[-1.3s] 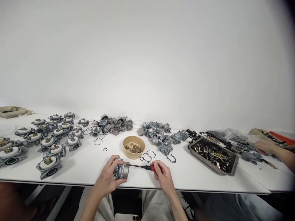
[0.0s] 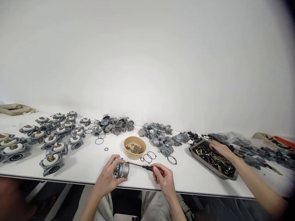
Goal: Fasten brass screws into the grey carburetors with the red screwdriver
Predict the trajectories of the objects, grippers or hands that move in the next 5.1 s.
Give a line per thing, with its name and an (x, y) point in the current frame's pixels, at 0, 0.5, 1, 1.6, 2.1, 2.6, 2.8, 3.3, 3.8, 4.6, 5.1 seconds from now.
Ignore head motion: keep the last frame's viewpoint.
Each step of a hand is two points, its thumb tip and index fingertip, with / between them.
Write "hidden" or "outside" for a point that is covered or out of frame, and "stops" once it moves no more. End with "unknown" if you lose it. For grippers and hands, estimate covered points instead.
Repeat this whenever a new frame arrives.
red-handled screwdriver: (148, 168) (139, 166) (137, 169) stops
grey carburetor with cover fitted: (121, 170) (122, 169) (165, 168) (181, 148) stops
grey carburetor body with white float: (52, 164) (52, 164) (52, 164) (52, 164) (51, 163) (67, 165) (91, 163) (121, 160) stops
grey metal carburetor cover: hidden hidden hidden hidden hidden hidden hidden hidden (115, 130) (126, 144) (124, 152)
left hand: (122, 176)/(124, 163) (125, 173)/(126, 163) (146, 182)/(149, 167) (73, 160)/(58, 155) (67, 159)/(56, 158) (73, 164)/(68, 163) (95, 167)/(92, 163) (121, 167)/(122, 162) (117, 169)/(120, 151) (122, 165)/(118, 154) (121, 165)/(116, 152)
right hand: (154, 166)/(151, 167) (142, 169)/(139, 163) (159, 169)/(166, 152) (176, 146)/(180, 144) (174, 144)/(177, 142) (178, 140)/(181, 138) (173, 135)/(175, 132) (126, 133)/(125, 129) (113, 134)/(114, 131) (122, 148)/(126, 140) (126, 155)/(123, 148)

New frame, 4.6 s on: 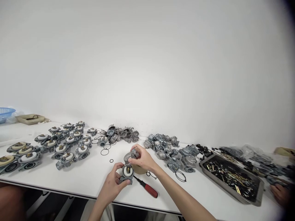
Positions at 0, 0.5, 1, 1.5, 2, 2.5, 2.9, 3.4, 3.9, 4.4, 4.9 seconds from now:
grey metal carburetor cover: (132, 156) (130, 165) (128, 171) stops
right hand: (128, 160)/(132, 152) (132, 168)/(129, 160) (134, 157)/(130, 156) (136, 157)/(137, 157) (134, 161)/(136, 161) (132, 160)/(133, 158) (132, 159)/(134, 158) (134, 161)/(136, 160) (136, 159)/(138, 159) (138, 172)/(135, 173) (135, 175)/(133, 176)

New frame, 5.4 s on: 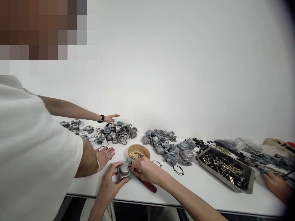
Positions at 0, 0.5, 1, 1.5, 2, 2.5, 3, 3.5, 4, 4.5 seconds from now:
red-handled screwdriver: (145, 183) (145, 183) (145, 183) (145, 183) (145, 183) (145, 183) (145, 183) (146, 176) (160, 180) (158, 180)
grey carburetor body with white float: (124, 175) (124, 175) (122, 176) (122, 177) (121, 178) (116, 176) (122, 176) (124, 173) (126, 176) (127, 176)
grey metal carburetor cover: (125, 169) (125, 168) (125, 170) (123, 173) (122, 174) (123, 172) (125, 170) (127, 169) (130, 174) (131, 174)
left hand: (126, 175)/(123, 164) (126, 175)/(123, 164) (126, 177)/(123, 166) (125, 176)/(117, 163) (126, 178)/(119, 159) (125, 179)/(120, 159) (125, 177)/(124, 159) (131, 177)/(127, 163) (130, 182)/(133, 167) (129, 183)/(134, 166)
right hand: (135, 171)/(133, 176) (131, 173)/(129, 174) (132, 157)/(127, 160) (121, 168)/(118, 173) (120, 170)/(119, 173) (119, 175)/(121, 178) (141, 161)/(136, 162) (149, 179)/(147, 176) (165, 178)/(166, 179) (162, 178)/(162, 179)

